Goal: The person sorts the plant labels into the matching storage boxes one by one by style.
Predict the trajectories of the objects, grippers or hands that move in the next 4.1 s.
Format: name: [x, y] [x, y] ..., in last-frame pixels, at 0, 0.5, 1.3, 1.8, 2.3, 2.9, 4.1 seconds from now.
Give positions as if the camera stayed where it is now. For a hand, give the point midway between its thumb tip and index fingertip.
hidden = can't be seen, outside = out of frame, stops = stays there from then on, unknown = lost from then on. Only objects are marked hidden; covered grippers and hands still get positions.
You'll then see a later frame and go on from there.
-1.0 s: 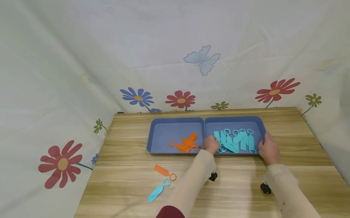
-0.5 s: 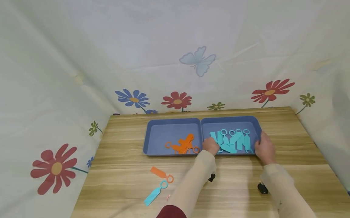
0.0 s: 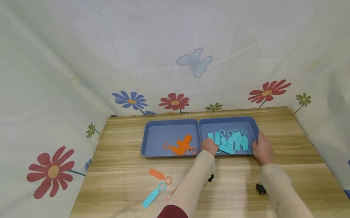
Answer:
left hand: [211, 147] [209, 147] [196, 152] [180, 172] [166, 178] [162, 181] [160, 182]

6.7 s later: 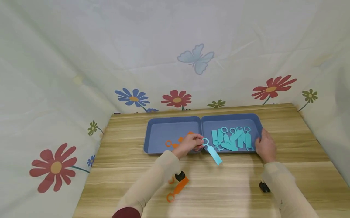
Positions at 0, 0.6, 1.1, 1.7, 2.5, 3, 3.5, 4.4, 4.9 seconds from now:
turquoise plant label: [213, 153] [225, 140] [229, 138] [230, 141] [229, 144] stops
left hand: [200, 139] [207, 131] [212, 132] [214, 135] [211, 141] [214, 143] [214, 143] [206, 155] [194, 169]

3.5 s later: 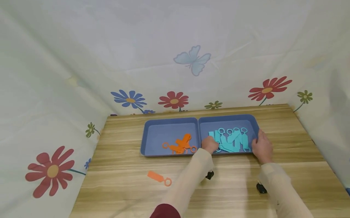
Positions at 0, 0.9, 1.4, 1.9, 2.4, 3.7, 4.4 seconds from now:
left hand: [211, 144] [203, 156] [191, 171] [183, 182] [181, 184] [182, 182] [183, 180]

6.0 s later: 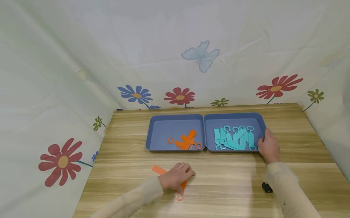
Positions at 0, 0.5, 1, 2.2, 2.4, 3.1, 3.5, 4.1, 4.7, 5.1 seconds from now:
orange plant label: [184, 185] [184, 185] [184, 184] [189, 160] [192, 149] [189, 136] [190, 139] stops
left hand: [185, 182] [185, 183] [186, 179] [179, 146] [178, 139] [176, 131] [177, 132] [176, 134] [175, 131] [177, 138]

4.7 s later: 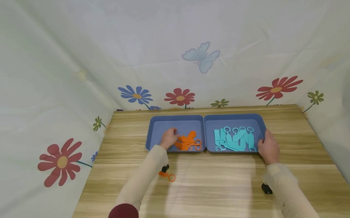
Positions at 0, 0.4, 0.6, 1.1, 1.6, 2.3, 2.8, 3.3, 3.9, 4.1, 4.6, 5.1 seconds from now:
orange plant label: [164, 174] [164, 174] [164, 174] [164, 174] [164, 174] [160, 174] [161, 175] [163, 176] [166, 178] [165, 178] [167, 178] [171, 176]
left hand: [175, 132] [177, 139] [177, 147] [171, 160] [160, 164] [158, 167] [158, 167] [156, 164] [158, 170] stops

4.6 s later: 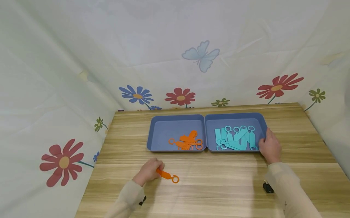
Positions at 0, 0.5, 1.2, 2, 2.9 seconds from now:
orange plant label: [166, 175] [170, 173] [181, 142] [183, 136] [181, 138]
left hand: [157, 172] [159, 170] [171, 146] [175, 141] [174, 143]

